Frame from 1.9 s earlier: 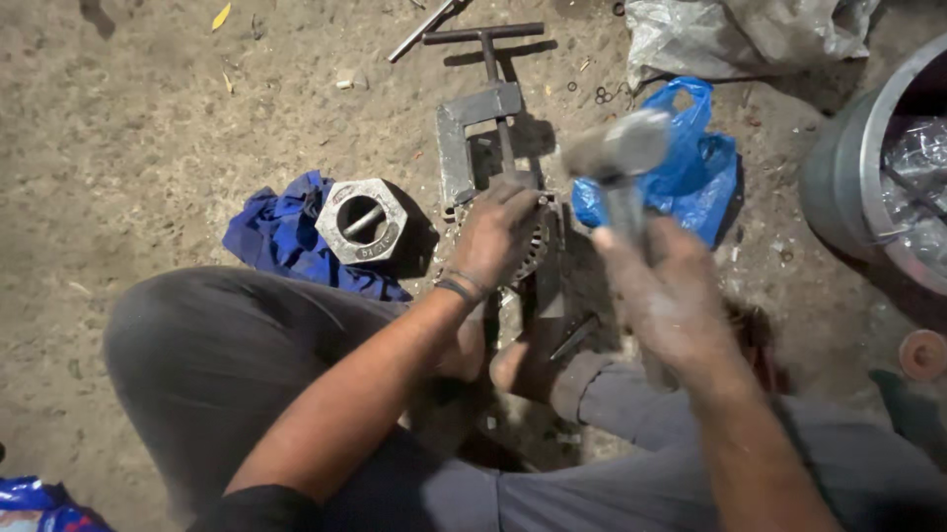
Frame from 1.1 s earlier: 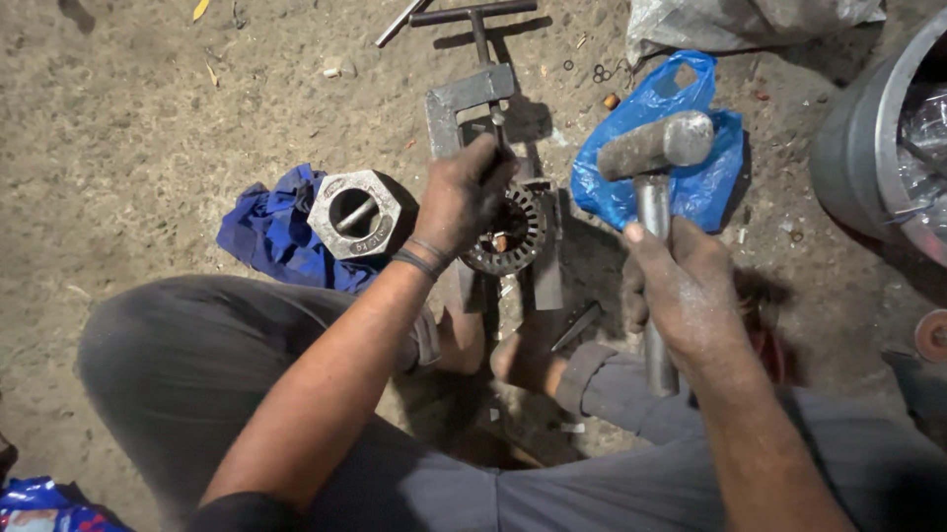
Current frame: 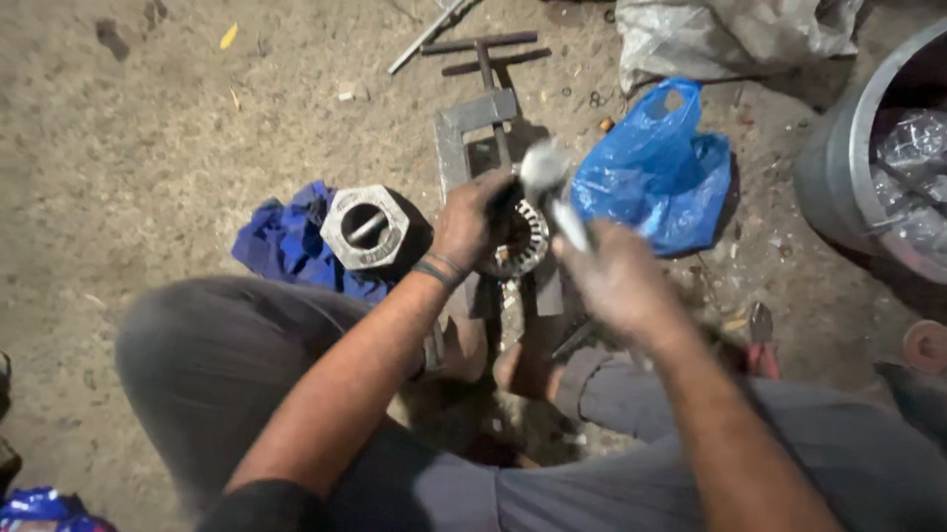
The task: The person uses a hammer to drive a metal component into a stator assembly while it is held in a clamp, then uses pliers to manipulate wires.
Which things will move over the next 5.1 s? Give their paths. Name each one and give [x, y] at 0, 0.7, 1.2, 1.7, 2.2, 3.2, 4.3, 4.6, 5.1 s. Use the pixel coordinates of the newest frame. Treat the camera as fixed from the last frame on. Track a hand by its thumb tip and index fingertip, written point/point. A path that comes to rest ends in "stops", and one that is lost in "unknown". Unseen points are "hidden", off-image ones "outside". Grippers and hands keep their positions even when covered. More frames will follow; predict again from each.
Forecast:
steel hammer: [565, 216] [660, 163] [671, 154] [735, 138] [691, 165] [604, 264] [663, 208] [581, 221] [598, 227]
round motor stator with copper windings: [511, 236] [511, 236] [511, 236] [511, 236] [511, 236] [511, 236] [511, 236] [511, 236] [491, 240]
thin metal punch: [525, 181] [525, 179] [527, 180] [526, 178] [526, 187] [539, 201] hidden hidden hidden
left hand: [519, 205]/[519, 175] [526, 193]/[521, 181] [524, 194]/[521, 179] [525, 197]/[522, 186] [523, 204]/[523, 189] [489, 220]/[487, 183] [522, 284]/[484, 183] [521, 278]/[482, 182] [516, 291]/[484, 184]
right hand: [560, 236]/[579, 245] [622, 206]/[625, 230] [615, 209]/[617, 232] [644, 200]/[644, 231] [615, 216]/[622, 249] [594, 280]/[596, 283] [600, 274]/[612, 271] [569, 279]/[583, 278] [578, 263]/[588, 279]

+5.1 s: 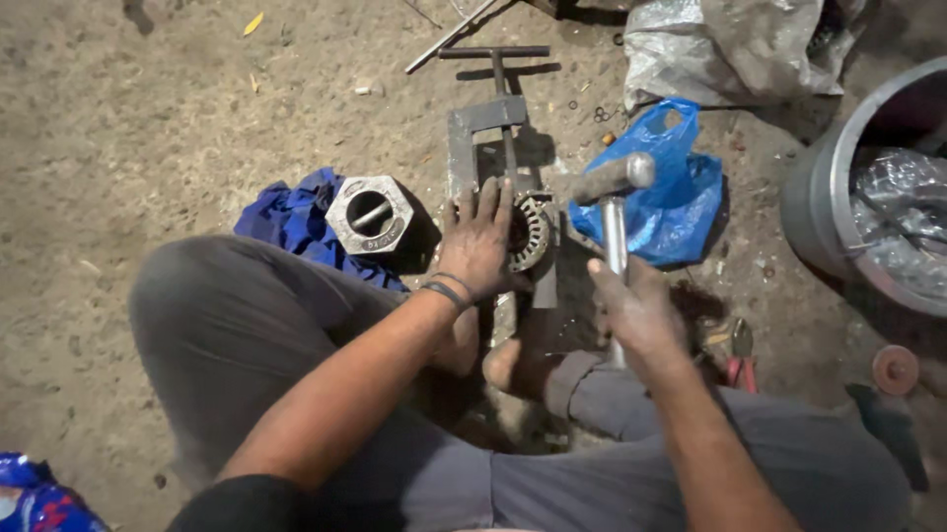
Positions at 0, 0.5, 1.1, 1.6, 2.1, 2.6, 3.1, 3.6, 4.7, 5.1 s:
steel hammer: [614, 229] [678, 217] [686, 203] [699, 193] [672, 194] [609, 237] [597, 240] [610, 237] [667, 210] [611, 242]
round motor stator with copper windings: [512, 232] [523, 213] [532, 237] [533, 231] [516, 244] [535, 237] [529, 239] [529, 240] [512, 241] [536, 239]
thin metal punch: hidden [489, 152] hidden hidden hidden hidden hidden hidden [534, 196] [552, 209]
left hand: [527, 287]/[506, 182] [505, 229]/[507, 177] [525, 288]/[535, 183] [541, 289]/[532, 180] [512, 295]/[525, 207] [526, 283]/[538, 190] [532, 284]/[526, 175] [531, 281]/[527, 179] [525, 292]/[519, 182] [531, 281]/[535, 185]
right hand: [592, 261]/[599, 278] [649, 247]/[650, 266] [648, 260]/[657, 277] [649, 253]/[651, 263] [642, 252]/[641, 267] [601, 273]/[612, 281] [600, 265]/[609, 264] [604, 262]/[614, 269] [638, 257]/[640, 269] [597, 279]/[613, 290]

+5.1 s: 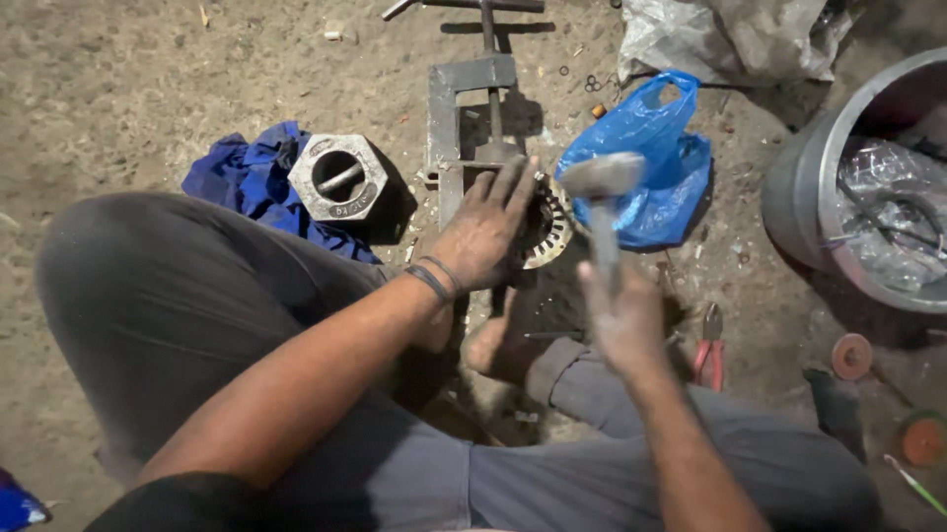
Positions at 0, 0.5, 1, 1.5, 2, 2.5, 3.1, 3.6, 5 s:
steel hammer: [604, 229] [605, 230] [727, 218] [646, 212] [676, 213] [657, 217] [589, 269] [572, 286] [772, 413]
round motor stator with copper windings: [527, 222] [530, 221] [521, 234] [519, 229] [520, 228] [521, 228] [515, 197] [523, 201] [520, 249]
thin metal punch: [545, 189] [554, 198] [557, 216] [555, 207] [555, 202] [553, 202] hidden hidden [504, 173]
left hand: [516, 264]/[529, 162] [523, 270]/[508, 159] [501, 280]/[521, 166] [505, 270]/[517, 160] [500, 269]/[513, 162] [496, 265]/[508, 168] [488, 206]/[504, 181] [486, 199]/[512, 175] [492, 179]/[519, 201]
right hand: [587, 267]/[602, 278] [590, 267]/[600, 277] [663, 260]/[654, 279] [620, 261]/[624, 277] [637, 259]/[647, 271] [620, 262]/[630, 270] [574, 292]/[574, 304] [571, 307]/[572, 311] [687, 338]/[658, 341]

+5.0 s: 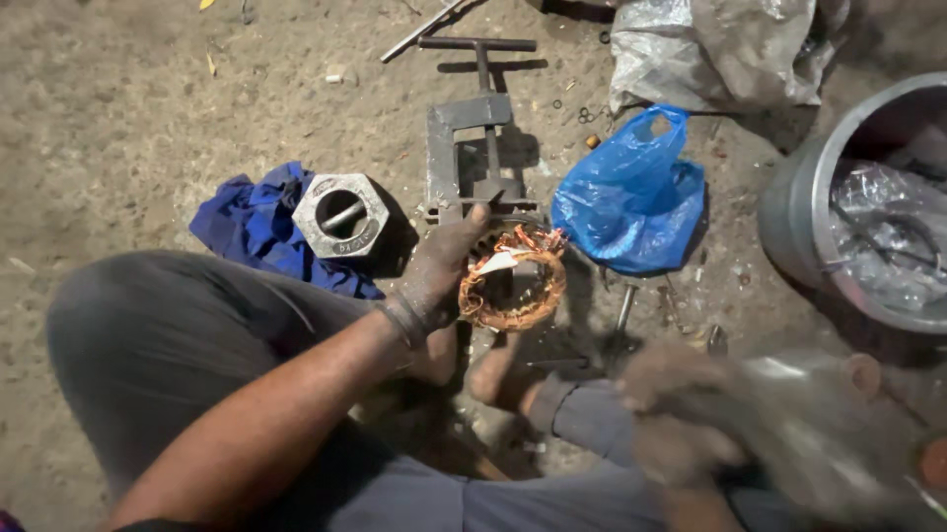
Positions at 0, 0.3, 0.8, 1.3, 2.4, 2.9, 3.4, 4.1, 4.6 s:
steel hammer: [769, 436] [679, 287] [610, 267] [620, 292] [626, 300] [615, 277] [576, 296] [616, 300] [645, 303]
round motor stator with copper windings: [512, 275] [526, 288] [531, 307] [514, 265] [520, 280] [513, 280] [491, 281] [516, 348] [466, 226]
thin metal punch: [493, 199] [516, 211] hidden hidden hidden hidden [567, 222] hidden hidden
left hand: [480, 208]/[509, 227] [504, 230]/[523, 253] [538, 271]/[534, 278] [498, 211]/[519, 224] [511, 227]/[513, 252] [522, 252]/[517, 258] [511, 313]/[516, 294] [550, 384]/[540, 361] [498, 247]/[470, 229]
right hand: [682, 360]/[653, 364] [667, 319]/[641, 329] [613, 285]/[604, 308] [601, 308]/[589, 328] [626, 340]/[619, 340] [599, 303]/[594, 317] [583, 303]/[594, 309] [704, 238]/[686, 269] [602, 271]/[605, 274]

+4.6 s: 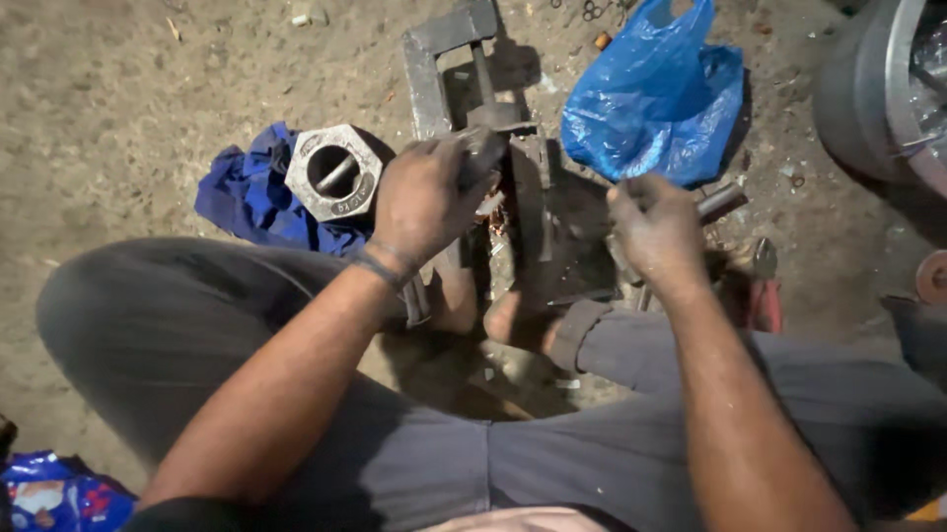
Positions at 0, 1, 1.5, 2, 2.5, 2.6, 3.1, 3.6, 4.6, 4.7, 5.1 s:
round motor stator with copper windings: [466, 166] [505, 156] [501, 153] [487, 140] [500, 153] [477, 163] [477, 163] [477, 163] [492, 152] [486, 138] [503, 156]
blue plastic bag: [653, 100] [653, 100] [653, 100] [653, 100] [653, 100] [690, 98] [643, 117] [689, 124] [658, 124] [659, 115] [656, 126]
bunch of copper wire scraps with white insulation: [496, 222] hidden hidden [545, 319] [779, 151] [810, 136] [825, 75] [752, 150] hidden hidden hidden
left hand: [491, 181]/[459, 164] [507, 161]/[500, 152] [501, 158]/[497, 142] [504, 155]/[487, 128] [558, 144]/[549, 116] [618, 116]/[618, 87] [711, 45]/[693, 40] [691, 176]/[708, 144] [516, 159]/[489, 146] [508, 154]/[483, 144] [488, 205]/[509, 174]
right hand: [613, 194]/[619, 198] [483, 238]/[486, 210] [487, 246]/[491, 230] [556, 304]/[554, 297] [796, 155]/[803, 128] [823, 141]/[842, 110] [813, 109]/[824, 83] [718, 149]/[708, 132] [707, 129]/[719, 123] [719, 122]/[731, 117] [733, 120]/[742, 119]

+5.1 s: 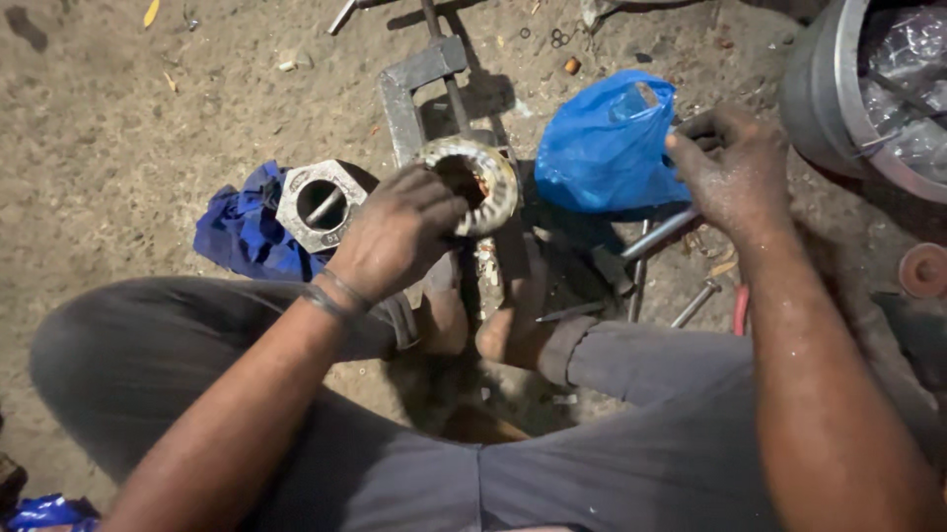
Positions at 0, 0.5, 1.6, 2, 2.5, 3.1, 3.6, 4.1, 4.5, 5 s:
steel hammer: [644, 247] [644, 247] [644, 247] [644, 247] [644, 247] [644, 247] [652, 234] [660, 221] [687, 261] [758, 157]
round motor stator with copper windings: [466, 188] [449, 207] [449, 201] [448, 203] [442, 189] [442, 183] [436, 192] stops
blue plastic bag: [611, 148] [620, 139] [616, 132] [616, 132] [607, 125] [595, 122] stops
flat steel chisel: [570, 312] [570, 312] [570, 312] [570, 312] [570, 312] [551, 231] [533, 154] [516, 175] [478, 157] [531, 173]
left hand: [446, 239]/[463, 209] [428, 243]/[428, 245] [464, 243]/[457, 220] [475, 243]/[453, 226] [444, 168]/[431, 163] [455, 162]/[440, 119] [491, 115]/[497, 132] [494, 188]/[489, 152] [485, 173]/[462, 159] [484, 198]/[492, 159]
right hand: [674, 141]/[683, 139] [671, 157]/[683, 146] [590, 253]/[594, 243] [568, 238]/[577, 223] [569, 208]/[580, 188] [558, 269]/[568, 264] [553, 210]/[553, 145] [616, 257]/[609, 241] [615, 254]/[623, 255] [562, 157]/[578, 159]

